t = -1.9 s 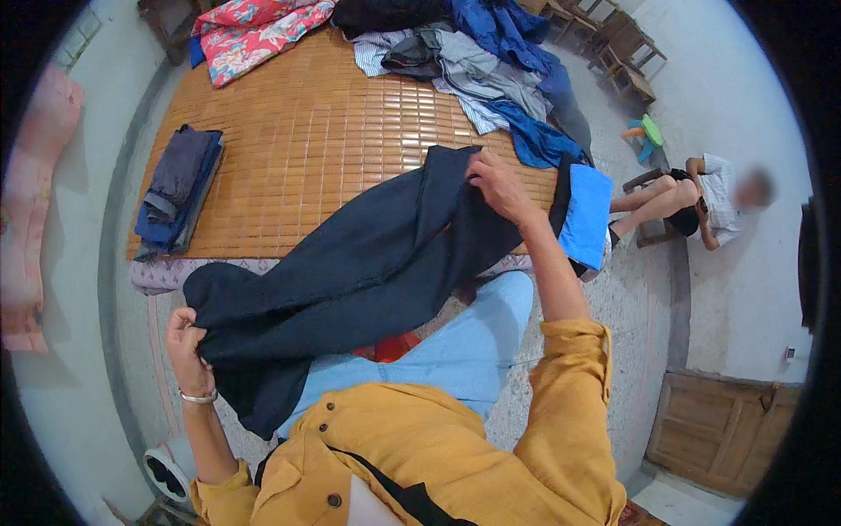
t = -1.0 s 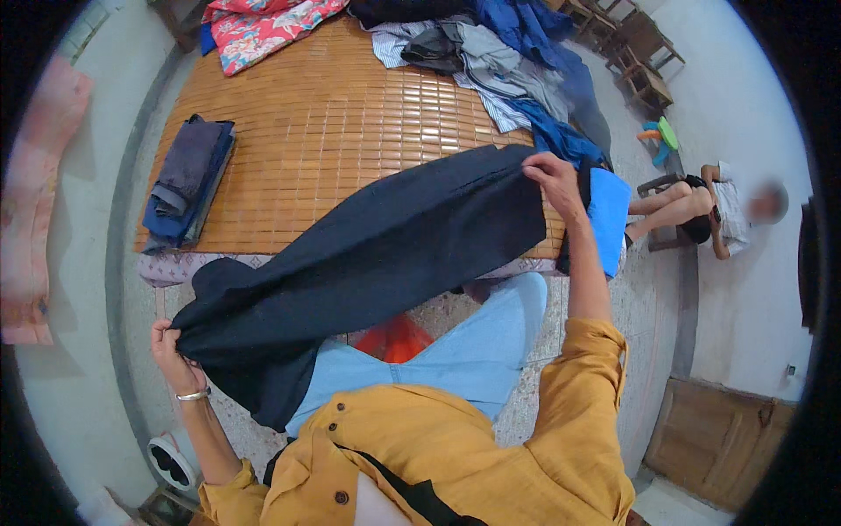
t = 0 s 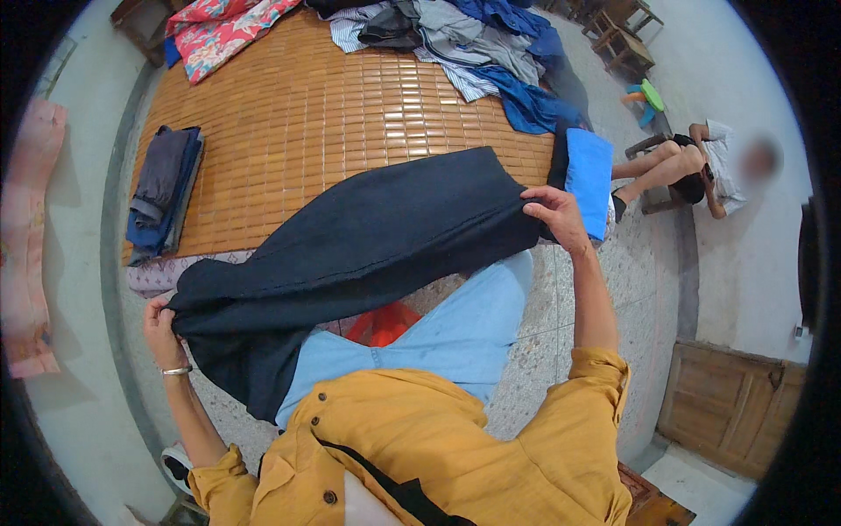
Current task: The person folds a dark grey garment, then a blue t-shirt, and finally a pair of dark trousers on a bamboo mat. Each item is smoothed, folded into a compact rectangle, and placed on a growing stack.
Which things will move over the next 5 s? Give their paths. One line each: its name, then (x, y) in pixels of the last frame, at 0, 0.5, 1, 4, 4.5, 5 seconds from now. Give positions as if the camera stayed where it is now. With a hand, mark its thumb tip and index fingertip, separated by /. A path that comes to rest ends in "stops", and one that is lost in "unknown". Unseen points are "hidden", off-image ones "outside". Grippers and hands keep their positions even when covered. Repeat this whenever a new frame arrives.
dark trousers: (339, 252) (334, 265) (300, 277) (335, 172) (530, 311) outside
left hand: (167, 309)/(166, 301) (291, 262)/(289, 237) (459, 253)/(455, 234) (263, 312)/(249, 242) (356, 307)/(359, 289) outside
right hand: (526, 208)/(523, 197) (518, 231)/(519, 209) (475, 254)/(478, 204) unknown

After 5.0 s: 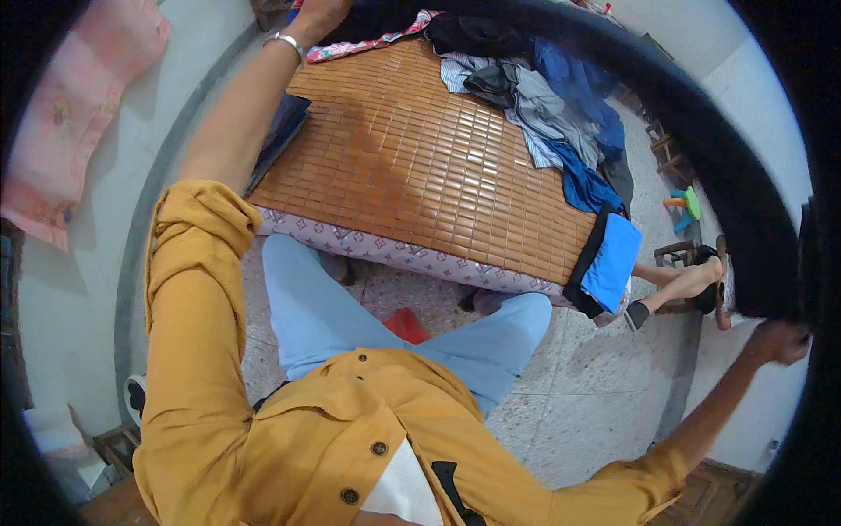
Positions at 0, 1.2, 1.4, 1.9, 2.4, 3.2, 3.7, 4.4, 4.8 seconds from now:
dark trousers: (644, 68) (434, 206) (433, 204) (437, 209) (455, 235) (454, 258) (443, 183) (434, 190) (431, 190)
left hand: outside (424, 312)/(462, 303) (430, 311)/(469, 298) (440, 337)/(478, 322) (445, 318)/(475, 302) (449, 352)/(479, 334) (414, 241)/(407, 235) (402, 243)/(396, 238) (404, 273)/(376, 256)
right hand: (792, 338)/(790, 339) (509, 386)/(506, 363) (539, 374)/(536, 351) (559, 372)/(568, 360) (594, 393)/(617, 394) (627, 305)/(652, 306) (446, 85)/(455, 63) (494, 239)/(510, 226) (488, 252)/(507, 236)

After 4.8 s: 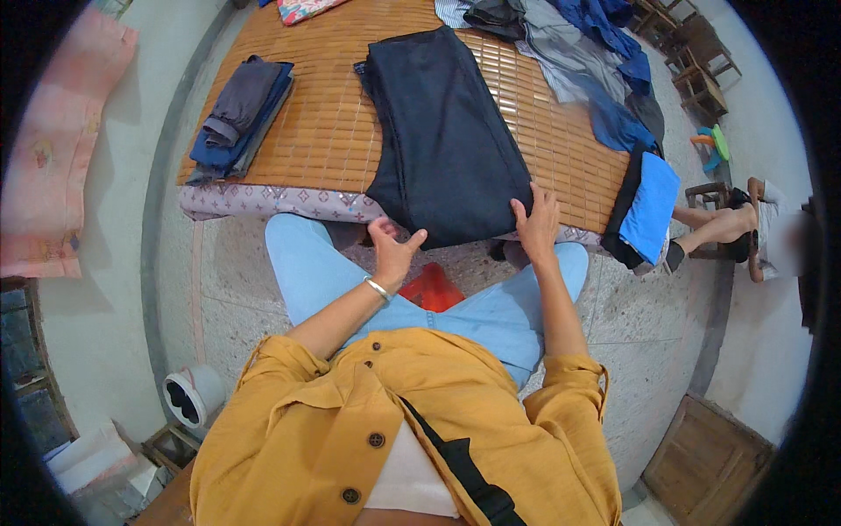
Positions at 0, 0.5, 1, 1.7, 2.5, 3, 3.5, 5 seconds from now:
dark trousers: (444, 138) (447, 140) (447, 182) (581, 259) (520, 56) (480, 94) (481, 131) (466, 141)
left hand: (424, 233)/(392, 217) (440, 235)/(437, 227) (379, 245)/(358, 200) (460, 237)/(469, 192) (380, 199)/(383, 173) (334, 198)/(336, 171) (427, 237)/(429, 190) (373, 147)/(358, 121)
right hand: (515, 202)/(535, 183) (495, 224)/(484, 193) (531, 248)/(499, 219) (750, 178)/(715, 113) unknown

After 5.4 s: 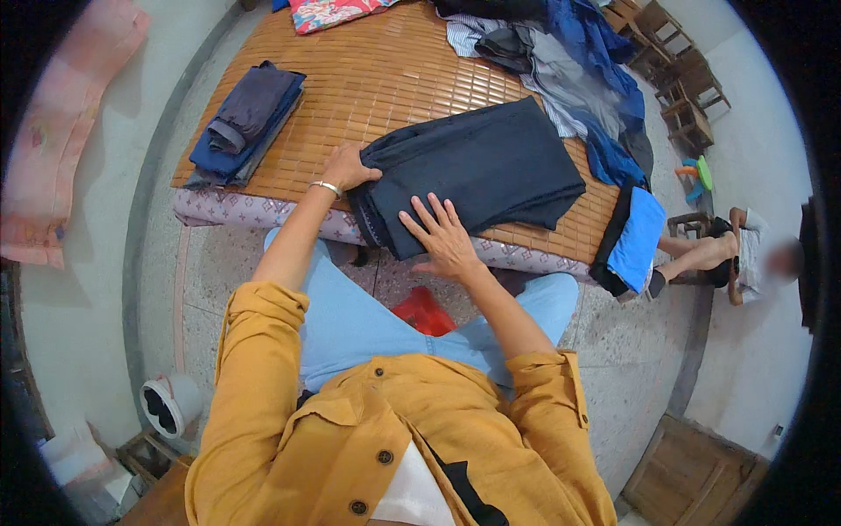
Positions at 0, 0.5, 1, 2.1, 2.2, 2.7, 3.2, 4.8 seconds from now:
dark trousers: (470, 171) (438, 172) (436, 182) (437, 202) (439, 201) (449, 176) stops
left hand: (377, 175)/(365, 151) (359, 237)/(350, 223) (352, 241)/(357, 234) (380, 222)/(378, 234) (413, 227)/(421, 235) (389, 213)/(397, 195) (386, 213)/(386, 211) (383, 189)/(373, 179)
right hand: (414, 257)/(404, 215) (443, 254)/(421, 237) (441, 257)/(422, 240) (483, 282)/(447, 267) (483, 278)/(448, 262) (481, 215)/(477, 213) (482, 256)/(482, 238) (449, 220)/(454, 187)

